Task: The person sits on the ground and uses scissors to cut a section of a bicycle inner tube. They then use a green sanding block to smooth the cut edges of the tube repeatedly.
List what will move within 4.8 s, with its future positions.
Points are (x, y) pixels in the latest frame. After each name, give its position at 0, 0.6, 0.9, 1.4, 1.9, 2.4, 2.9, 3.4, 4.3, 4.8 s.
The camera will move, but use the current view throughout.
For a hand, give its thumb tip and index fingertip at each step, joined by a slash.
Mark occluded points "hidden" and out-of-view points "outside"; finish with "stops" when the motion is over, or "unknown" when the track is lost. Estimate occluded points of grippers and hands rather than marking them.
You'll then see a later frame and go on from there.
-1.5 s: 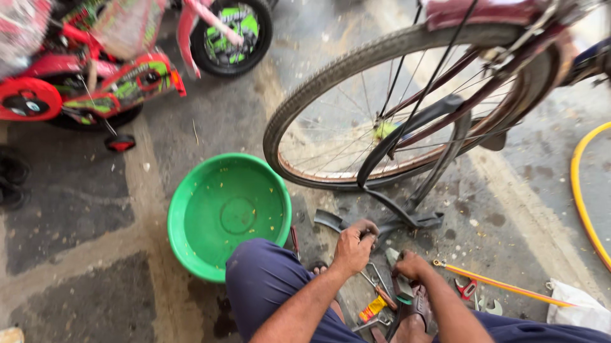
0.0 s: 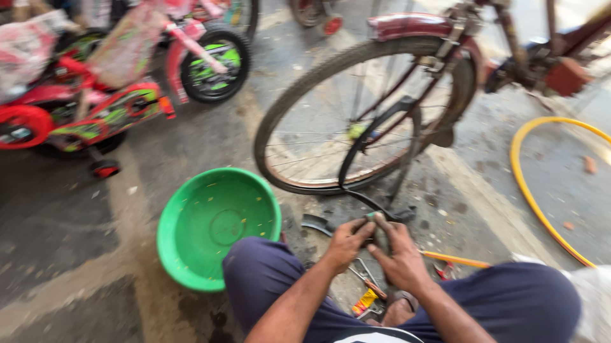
green sanding block wrapped in brown sandpaper: (382, 240) (392, 253) (397, 253) (399, 230) (416, 206) (420, 233) (402, 247) (407, 213) (425, 221) (411, 245)
small black rubber patch: (363, 227) (355, 226) (374, 237) (383, 239) (391, 242) (392, 236) (385, 246) (388, 246) (395, 242) (383, 238)
left hand: (370, 225)/(377, 223) (361, 233)/(359, 216) (374, 236)/(378, 231) (385, 246)/(389, 238) (388, 249)/(394, 238) (391, 245)/(396, 231) (394, 248)/(398, 238) (393, 251)/(396, 243) (392, 250)/(399, 240) (384, 243)/(388, 239)
right hand: (369, 250)/(378, 213) (387, 242)/(392, 221) (393, 241)/(397, 221) (394, 221)/(412, 198) (410, 208)/(424, 192) (410, 221)/(423, 202) (398, 235)/(415, 213) (404, 212)/(421, 192) (415, 223)/(432, 204) (407, 233)/(421, 214)

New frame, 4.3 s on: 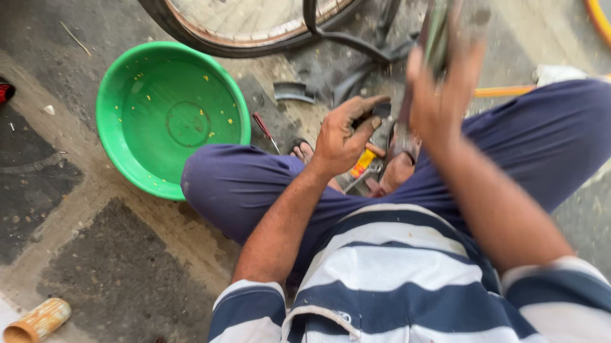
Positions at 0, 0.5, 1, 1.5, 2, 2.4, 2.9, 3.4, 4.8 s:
green sanding block wrapped in brown sandpaper: (424, 67) (403, 108) (399, 105) (415, 47) (391, 133) (389, 131) (391, 84) (415, 50) (409, 60)
small black rubber patch: (380, 110) (364, 102) (369, 110) (374, 102) (369, 108) (368, 109) (369, 112) (376, 108) (374, 121)
left hand: (376, 124)/(385, 106) (365, 110)/(371, 101) (364, 112)/(372, 103) (369, 114)/(378, 101) (372, 115)/(380, 100) (372, 115)/(381, 100) (372, 118)/(381, 103) (370, 116)/(379, 100) (373, 127)/(380, 114)
right hand: (408, 73)/(438, 33) (397, 91)/(419, 52) (391, 94)/(404, 51) (401, 58)/(428, 24) (387, 112)/(410, 75) (387, 111)/(411, 73) (384, 76)/(410, 35) (402, 48)/(428, 18) (402, 56)/(430, 16)

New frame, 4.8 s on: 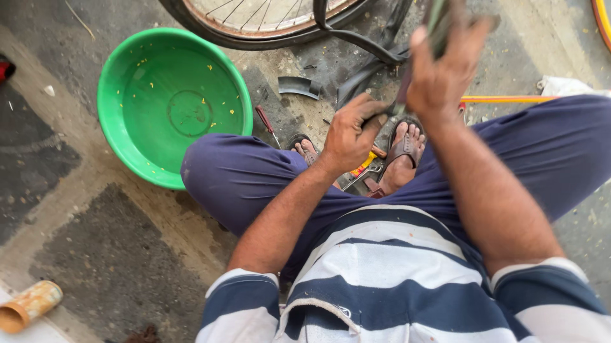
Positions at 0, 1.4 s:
green sanding block wrapped in brown sandpaper: (423, 52) (400, 119)
right hand: (417, 48)/(448, 10) (401, 100)/(430, 66)

